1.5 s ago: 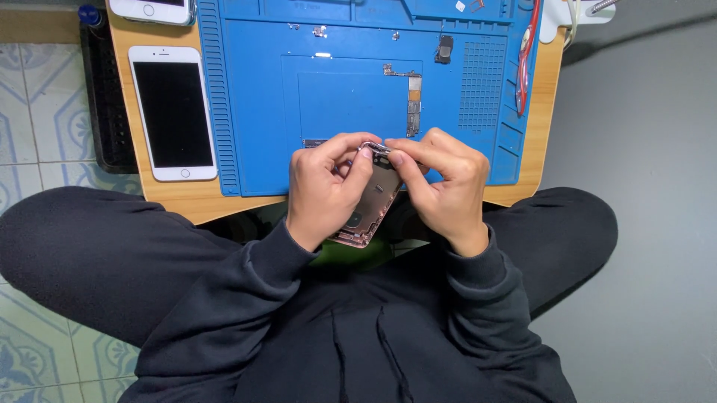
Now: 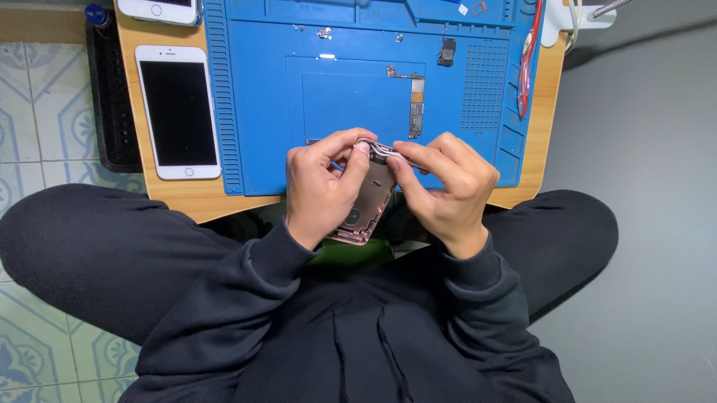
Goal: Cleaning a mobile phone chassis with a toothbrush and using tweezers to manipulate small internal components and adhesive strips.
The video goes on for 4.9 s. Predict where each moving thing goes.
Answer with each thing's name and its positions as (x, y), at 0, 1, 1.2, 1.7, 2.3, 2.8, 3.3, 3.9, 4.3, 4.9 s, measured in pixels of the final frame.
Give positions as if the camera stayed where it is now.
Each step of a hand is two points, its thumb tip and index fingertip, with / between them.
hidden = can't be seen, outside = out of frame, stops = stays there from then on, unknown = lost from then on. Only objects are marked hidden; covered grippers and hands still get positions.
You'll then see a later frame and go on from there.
rose gold phone chassis: (367, 195) (375, 181) (378, 181) (382, 180) (385, 171) (383, 171) (378, 181) (382, 196) (385, 193) (382, 187)
curved metal tweezers: (410, 162) (426, 153) (420, 158) (419, 159) (418, 156) (415, 156) (414, 166) (426, 156) (428, 152) (422, 149)
left hand: (358, 146)/(373, 139) (360, 139)/(371, 123) (366, 142)/(373, 122) (367, 152)/(373, 120) (367, 152)/(365, 106) (363, 158)/(365, 115) (358, 145)/(363, 125) (374, 162)/(378, 136) (370, 176)/(379, 125) (372, 172)/(365, 123)
right hand: (395, 151)/(394, 145) (384, 158)/(399, 131) (365, 162)/(383, 141) (374, 163)/(392, 138) (375, 167)/(394, 132) (372, 171)/(394, 127) (369, 169)/(389, 136) (392, 154)/(398, 152) (400, 151)/(404, 154) (394, 145)/(399, 144)

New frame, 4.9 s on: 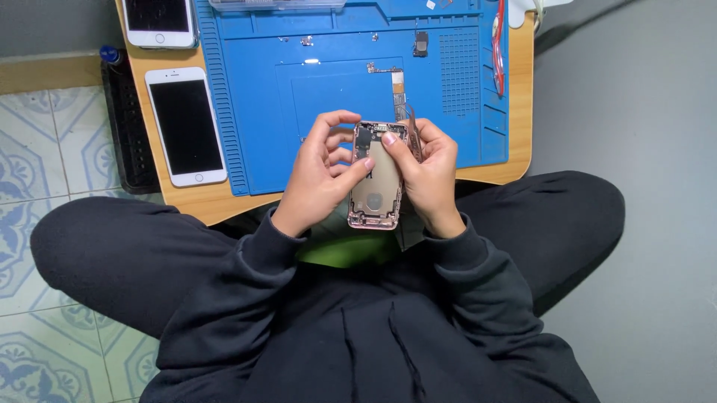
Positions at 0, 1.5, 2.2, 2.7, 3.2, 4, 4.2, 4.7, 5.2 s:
rose gold phone chassis: (379, 176) (330, 115) (320, 121) stops
curved metal tweezers: (413, 137) (415, 124) (397, 123) (395, 119) stops
left hand: (368, 162)/(357, 118) (323, 137)/(338, 110) (354, 141)/(356, 108) (352, 142)/(356, 108) (350, 137)/(354, 99) (348, 139)/(352, 99) (347, 135)/(351, 96) stops
right hand: (386, 135)/(392, 135) (400, 114)/(394, 101) (384, 114)/(379, 111) (387, 108)/(383, 109) stops

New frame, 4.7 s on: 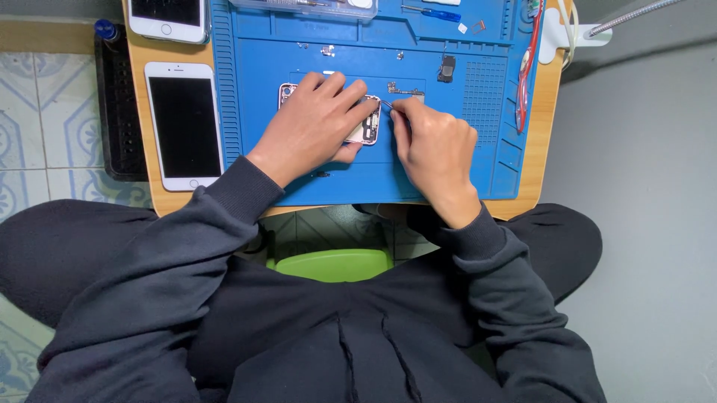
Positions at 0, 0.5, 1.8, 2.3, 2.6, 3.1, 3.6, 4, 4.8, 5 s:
curved metal tweezers: (407, 120) (406, 119) (406, 117) (406, 117) (407, 117) (406, 117) (405, 116) (463, 100) (460, 131) (453, 128)
right hand: (400, 112)/(401, 109) (399, 112)/(400, 107) (399, 110)/(400, 105) (399, 109)/(401, 105) (399, 109)/(400, 105) (398, 110)/(399, 106) (398, 109)/(400, 105) (447, 99)/(444, 88) (433, 122)/(430, 111) (429, 120)/(426, 109)

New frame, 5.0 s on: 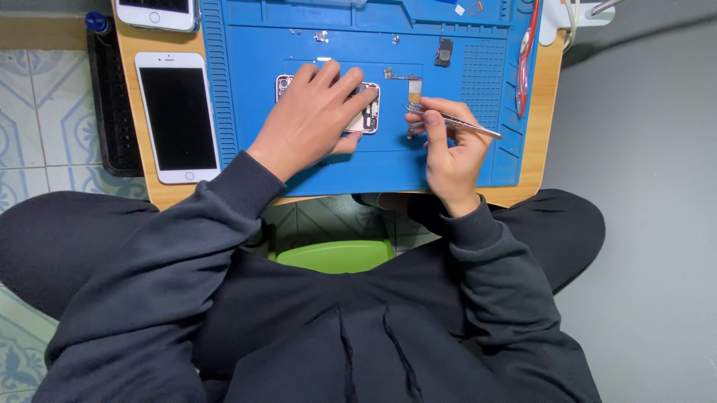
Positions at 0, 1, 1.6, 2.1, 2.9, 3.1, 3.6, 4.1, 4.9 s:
curved metal tweezers: (453, 121) (406, 120) (406, 119) (405, 117) (408, 116) (408, 116) (407, 119) (402, 115) (400, 109)
right hand: (428, 113)/(425, 102) (390, 110)/(387, 94) (391, 109)/(386, 93) (390, 108)/(384, 95) (391, 108)/(385, 96) (391, 107)/(385, 96) (390, 113)/(384, 106) (386, 112)/(380, 104) (386, 107)/(380, 102)

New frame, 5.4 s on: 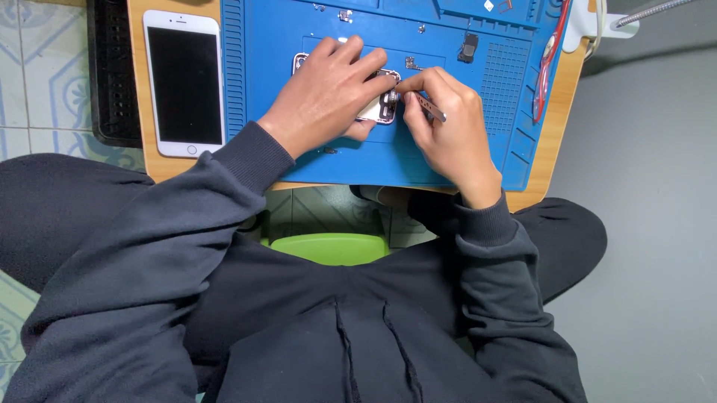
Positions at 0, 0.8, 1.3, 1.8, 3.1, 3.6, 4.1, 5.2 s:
curved metal tweezers: (423, 102) (508, 100) (512, 104) (479, 109) (483, 111) (437, 137) (432, 133) (421, 154)
left hand: (366, 115)/(386, 70) (366, 118)/(386, 75) (366, 120)/(386, 72) (369, 124)/(385, 76) (372, 120)/(389, 63) (299, 96)/(294, 104) (316, 112)/(312, 115) (389, 137)/(401, 123)
right hand: (409, 99)/(406, 94) (488, 91)/(497, 77) (487, 94)/(492, 82) (454, 101)/(459, 91) (451, 102)/(465, 91) (406, 133)/(413, 127) (402, 129)/(406, 124) (390, 146)/(387, 142)

